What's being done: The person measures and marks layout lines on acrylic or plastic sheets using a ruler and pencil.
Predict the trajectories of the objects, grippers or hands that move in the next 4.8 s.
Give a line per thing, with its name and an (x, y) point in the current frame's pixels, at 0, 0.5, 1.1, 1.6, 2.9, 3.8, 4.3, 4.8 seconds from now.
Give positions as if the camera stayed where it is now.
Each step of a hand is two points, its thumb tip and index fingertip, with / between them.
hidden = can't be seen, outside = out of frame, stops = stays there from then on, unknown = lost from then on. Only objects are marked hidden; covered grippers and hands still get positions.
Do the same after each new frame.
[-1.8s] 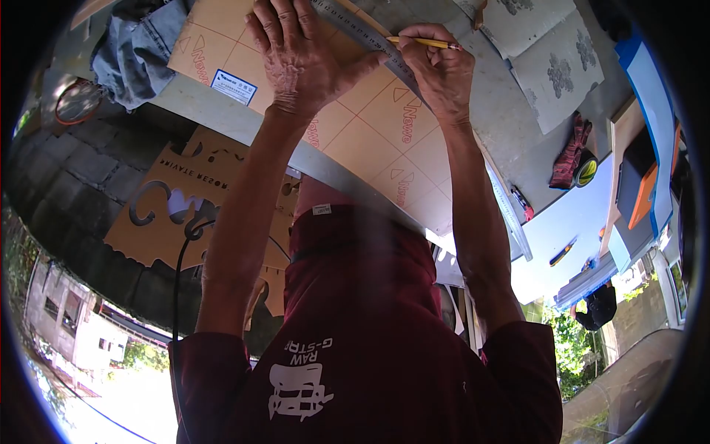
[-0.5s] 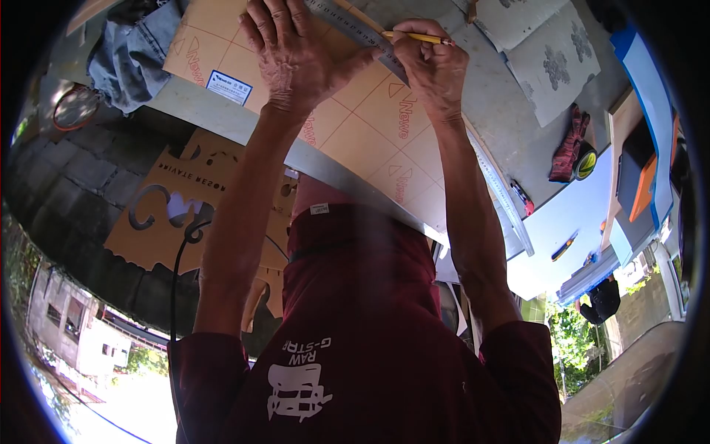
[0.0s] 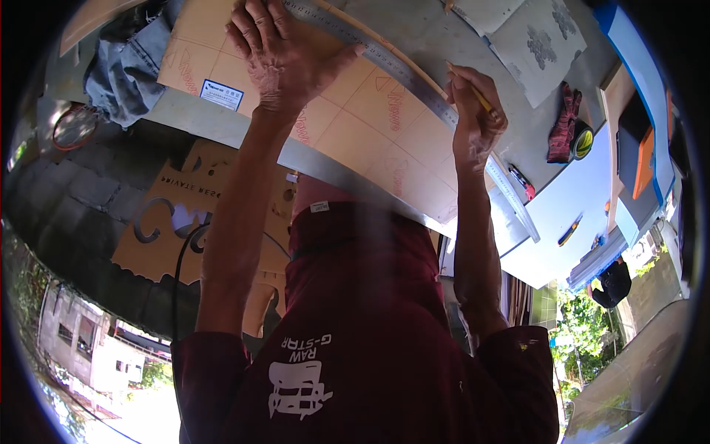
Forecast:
long steel ruler: (408, 78) (461, 128) (467, 134) (464, 129) (469, 136) (471, 136) (456, 121) (412, 83)
yellow pencil: (474, 91) (493, 165) (485, 136) (482, 130) (481, 130) (481, 129) (499, 144) (447, 87)
right hand: (452, 84)/(453, 73) (488, 159)/(486, 153) (475, 131)/(474, 128) (471, 127)/(471, 120) (473, 127)/(470, 123) (475, 126)/(472, 121) (492, 135)/(493, 128) (433, 79)/(433, 74)

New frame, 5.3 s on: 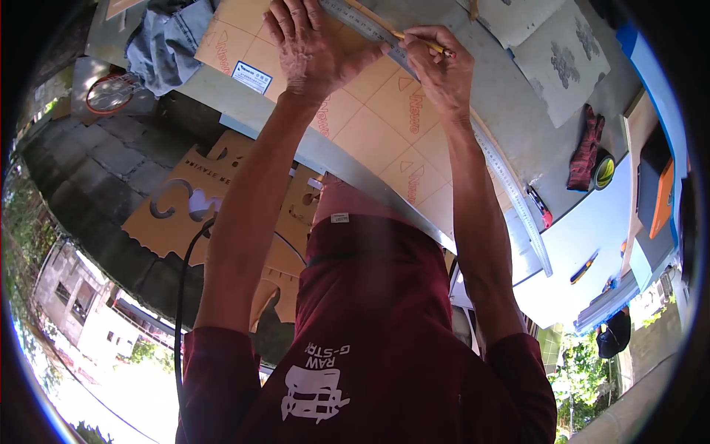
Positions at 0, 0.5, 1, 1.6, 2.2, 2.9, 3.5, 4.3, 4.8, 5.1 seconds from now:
long steel ruler: (404, 60) (399, 57) (399, 57) (442, 89) (468, 122) (470, 123) (486, 160) (510, 178) (511, 206) (478, 192)
yellow pencil: (424, 43) (417, 42) (418, 41) (495, 137) hidden hidden hidden hidden hidden hidden
left hand: (379, 47)/outside (377, 48)/outside (379, 48)/outside (387, 48)/outside outside outside outside (350, 181)/(386, 156) (356, 165)/(385, 155) (370, 169)/(400, 155)
right hand: (410, 40)/(407, 36) (405, 40)/(405, 37) (404, 37)/(407, 35) (485, 135)/(486, 123) (474, 217)/(474, 212) (516, 220)/(528, 211) (512, 218)/(521, 211) (511, 271)/(511, 269) (468, 266)/(468, 265) (439, 246)/(437, 243)

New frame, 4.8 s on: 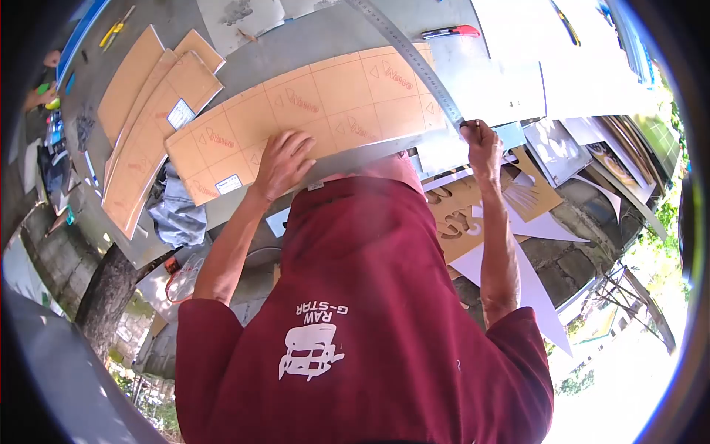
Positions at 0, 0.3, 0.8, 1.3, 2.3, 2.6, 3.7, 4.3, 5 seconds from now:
long steel ruler: (416, 61) (396, 84) (340, 117) (346, 126) (347, 131) (350, 140) (351, 142) (349, 135) (348, 127)
yellow pencil: hidden hidden hidden hidden hidden (361, 191) (362, 192) (411, 184) (362, 75)
left hand: (311, 162)/(312, 140) (316, 154)/(316, 130) (337, 96)/(318, 58) (344, 109)/(330, 68) (344, 109)/(331, 64) (344, 110)/(332, 64) (347, 119)/(330, 65) (345, 128)/(328, 64) (348, 129)/(328, 67)
right hand: (462, 127)/(465, 127) (429, 142)/(431, 142) (380, 180)/(381, 176) (368, 192)/(369, 190) (355, 184)/(368, 165) (354, 184)/(367, 164) (357, 181)/(368, 164) (429, 175)/(408, 173) (354, 69)/(353, 67)

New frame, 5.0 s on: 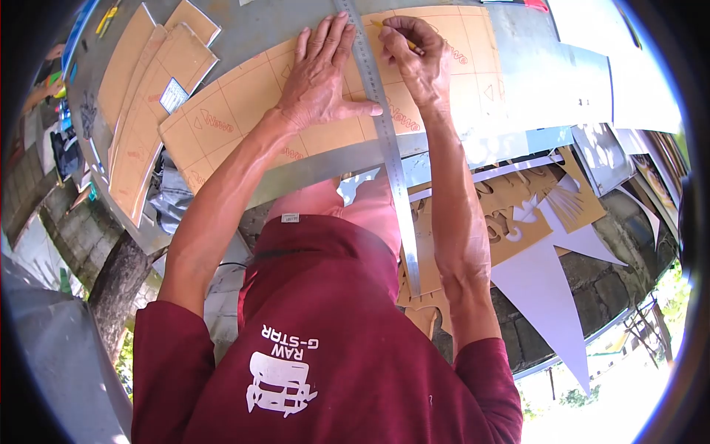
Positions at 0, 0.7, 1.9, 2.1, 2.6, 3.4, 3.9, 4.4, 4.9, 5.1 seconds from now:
long steel ruler: (380, 109) (380, 110) (393, 107) (399, 102) (380, 64) (408, 93) (522, 62) (470, 224) (416, 90) (416, 100)
white paper with flower prints: (235, 1) (235, 1) (235, 1) (235, 1) (235, 1) (220, 17) (116, 19) (111, 82) (110, 91) (110, 91)
left hand: (380, 112)/(351, 26) (375, 109)/(350, 22) (312, 91)/(269, 45) (205, 135)/(191, 129) (207, 149)/(201, 140) (125, 10)/(124, 13) (63, 90)/(65, 90) (103, 137)/(108, 137) (174, 125)/(172, 118) (179, 165)/(166, 155)
right hand: (388, 29)/(386, 27) (380, 18)/(379, 19) (414, 218)/(415, 218) (419, 229)/(417, 228) (427, 235)/(421, 243) (491, 258)/(481, 270) (534, 266)/(523, 270) (470, 251)/(460, 256) (432, 238)/(399, 250) (434, 233)/(401, 246)

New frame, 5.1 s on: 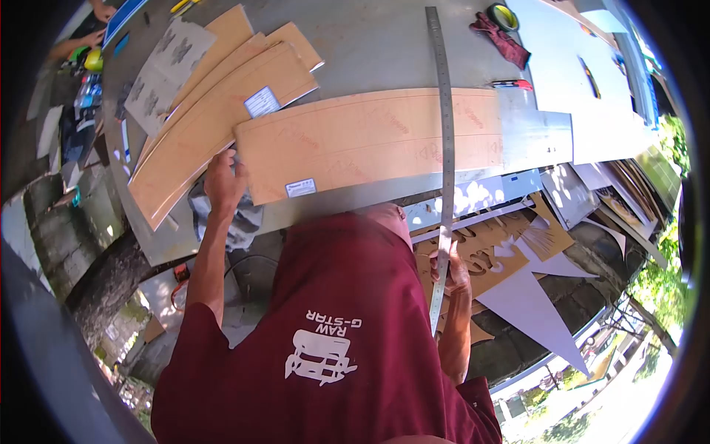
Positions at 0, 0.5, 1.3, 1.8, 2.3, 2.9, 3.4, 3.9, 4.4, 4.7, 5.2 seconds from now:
long steel ruler: (448, 150) (448, 143) (446, 155) (438, 152) (427, 149) (432, 132) (448, 145) (447, 148) (442, 155) (442, 156) (478, 165)
blue-gray cloth rag: (231, 219) (223, 198) (375, 85) (381, 50) (368, 23) outside (353, 39) (395, 46) (393, 32) (377, 11) (359, 15)
left hand: (244, 168)/(231, 156) (248, 212)/(218, 201) (443, 92)/(438, 81) (437, 54)/(435, 42) (424, 2)/outside outside outside (464, 45)/(463, 29) (456, 34)/(456, 22) outside (312, 53)/(297, 41)
right hand: (458, 243)/(432, 257) (461, 241)/(438, 252) (462, 233)/(447, 245) (458, 234)/(446, 251) (453, 238)/(442, 254) (460, 237)/(450, 257) (466, 266)/(453, 281) (467, 243)/(455, 259) (462, 240)/(450, 257) (464, 243)/(453, 259) (479, 272)/(467, 286)

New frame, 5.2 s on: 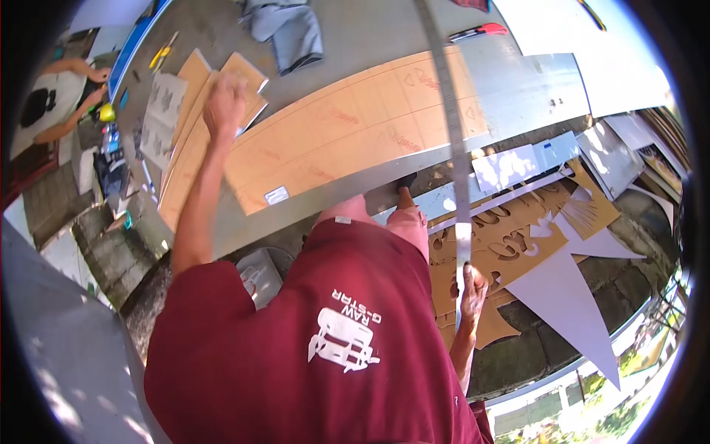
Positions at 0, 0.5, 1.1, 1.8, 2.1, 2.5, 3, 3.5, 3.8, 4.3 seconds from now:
long steel ruler: (456, 139) (468, 98) (446, 101) (396, 128) (390, 138) (364, 142) (373, 157) (380, 159) (379, 156) (377, 151)
yellow pencil: hidden hidden (481, 225) (432, 215) (423, 216) (406, 207) (411, 202) stops
long brown paper-covered acrylic sheet: (355, 124) (349, 121) (401, 106) (386, 125) stops
left hand: (242, 81)/(230, 74) (249, 187)/(240, 189) (286, 175)/(277, 170) (313, 73)/(310, 44) (276, 55)/(253, 44) (330, 124)/(315, 87) (359, 133)/(338, 85) (363, 131)/(340, 82) stops
right hand: (469, 265)/(457, 281) (483, 229)/(471, 242) (473, 222)/(468, 233) (405, 216)/(419, 208) (397, 221)/(408, 211) (385, 214)/(393, 203) (388, 209)/(397, 193) (393, 206)/(403, 190) stops

